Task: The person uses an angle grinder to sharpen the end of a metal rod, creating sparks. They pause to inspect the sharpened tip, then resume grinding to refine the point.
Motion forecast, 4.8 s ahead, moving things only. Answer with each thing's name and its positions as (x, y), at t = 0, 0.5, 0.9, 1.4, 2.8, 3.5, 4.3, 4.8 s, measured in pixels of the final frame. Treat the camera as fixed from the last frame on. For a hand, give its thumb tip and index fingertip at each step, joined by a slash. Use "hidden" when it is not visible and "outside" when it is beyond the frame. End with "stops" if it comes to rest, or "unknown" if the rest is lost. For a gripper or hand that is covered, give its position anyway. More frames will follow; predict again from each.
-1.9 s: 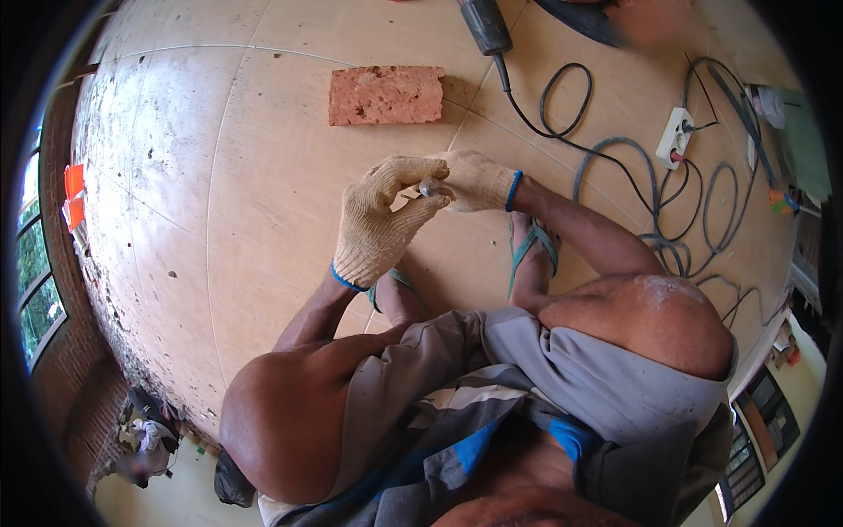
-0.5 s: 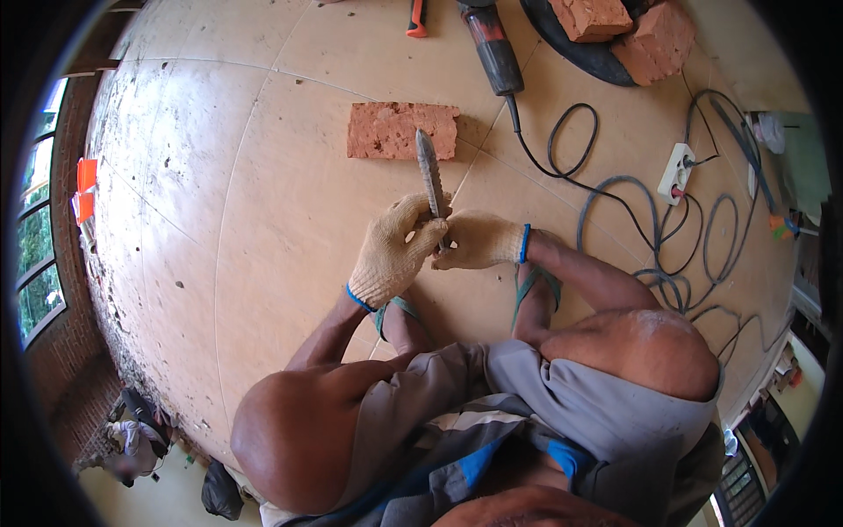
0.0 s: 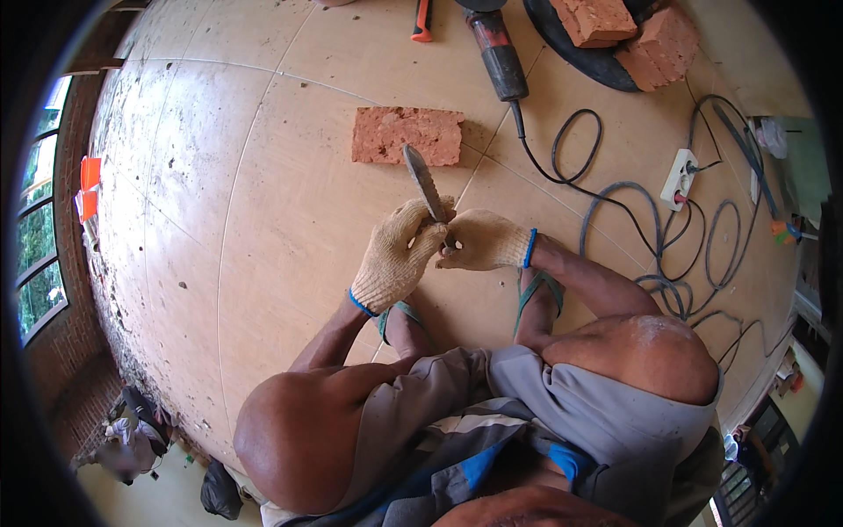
pointed metal rebar rod: (439, 215) (440, 217) (441, 216) (440, 219) (388, 197) (393, 189) (396, 194) (393, 188)
left hand: (437, 228)/(443, 204) (441, 230)/(441, 206) (443, 231)/(441, 208) (445, 232)/(439, 217) (382, 181)/(396, 173) (393, 174)/(389, 176) (401, 186)/(388, 170) (483, 80)/(480, 95)
right hand: (440, 265)/(441, 248) (439, 268)/(441, 251) (435, 272)/(439, 258) (433, 275)/(440, 266) (523, 137)/(545, 143) (473, 59)/(512, 41) (468, 58)/(498, 56) (474, 68)/(495, 61)

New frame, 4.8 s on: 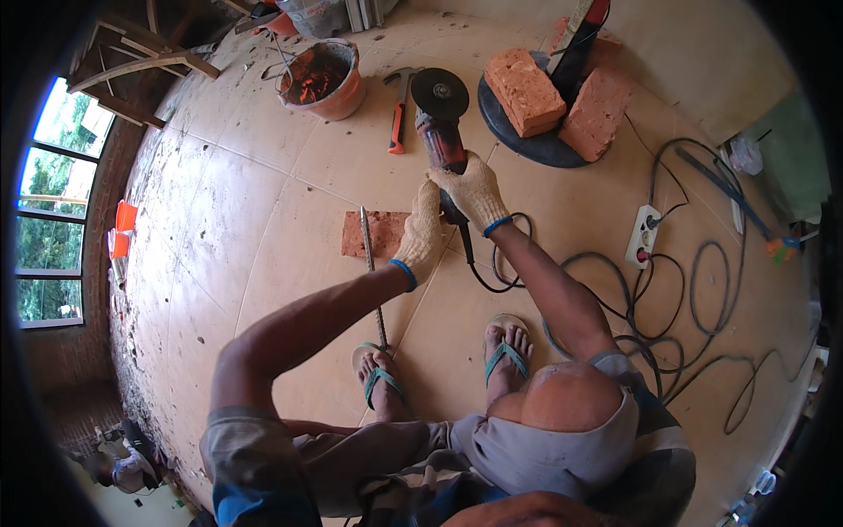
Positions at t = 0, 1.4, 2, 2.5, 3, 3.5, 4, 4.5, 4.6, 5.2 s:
red and black angle grinder: (445, 145) (452, 163) (469, 157) (474, 178) (479, 183) (487, 177) (490, 172) (472, 175) (472, 175) (461, 192)
left hand: (432, 185)/(440, 197) (435, 203)/(472, 213) (451, 194)/(485, 222) (444, 206)/(473, 210) (446, 206)/(479, 217) (462, 208)/(488, 216) (465, 209)/(492, 228) (450, 210)/(480, 230) (450, 210)/(481, 232) (382, 274)/(371, 282)
right hand: (428, 175)/(451, 165) (471, 180)/(449, 155) (461, 189)/(455, 183) (479, 188)/(467, 194) (507, 186)/(473, 176) (514, 186)/(481, 179) (482, 197)/(478, 196) (460, 201)/(460, 193) (461, 201)/(462, 193) (460, 224)/(473, 201)

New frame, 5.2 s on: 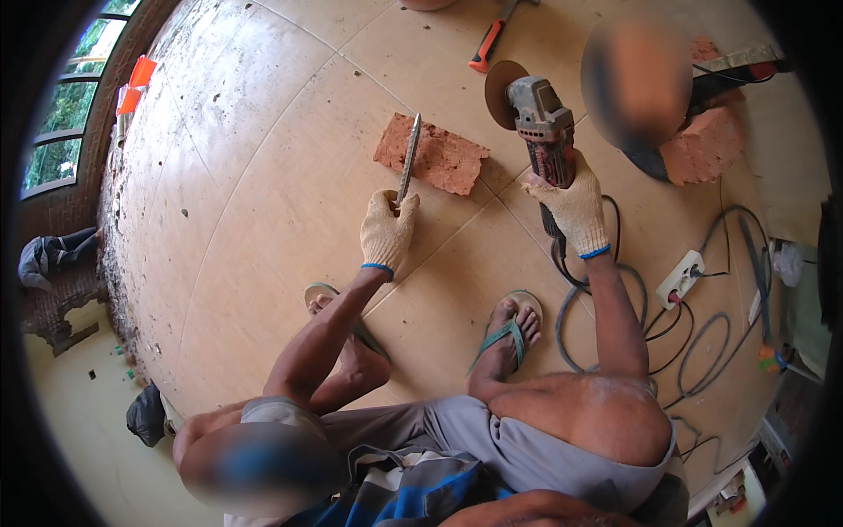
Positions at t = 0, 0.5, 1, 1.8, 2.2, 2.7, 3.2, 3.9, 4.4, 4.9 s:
red and black angle grinder: (547, 149) (525, 156) (520, 158) (523, 165) (518, 172) (519, 163) (507, 186) (496, 212) (497, 207) (498, 204)
left hand: (410, 195)/(394, 198) (404, 200)/(403, 211) (411, 212)/(388, 202) (546, 256)/(547, 235) (543, 265)/(543, 245) (402, 196)/(380, 187) (396, 201)/(409, 211) (393, 203)/(402, 215) stops
right hand: (526, 180)/(548, 161) (525, 192)/(544, 157) (525, 194)/(541, 159) (500, 205)/(535, 171) (499, 214)/(528, 185) (514, 204)/(536, 165) (519, 224)/(534, 180) (515, 254)/(530, 190) (515, 248)/(531, 185) (515, 247)/(532, 185)

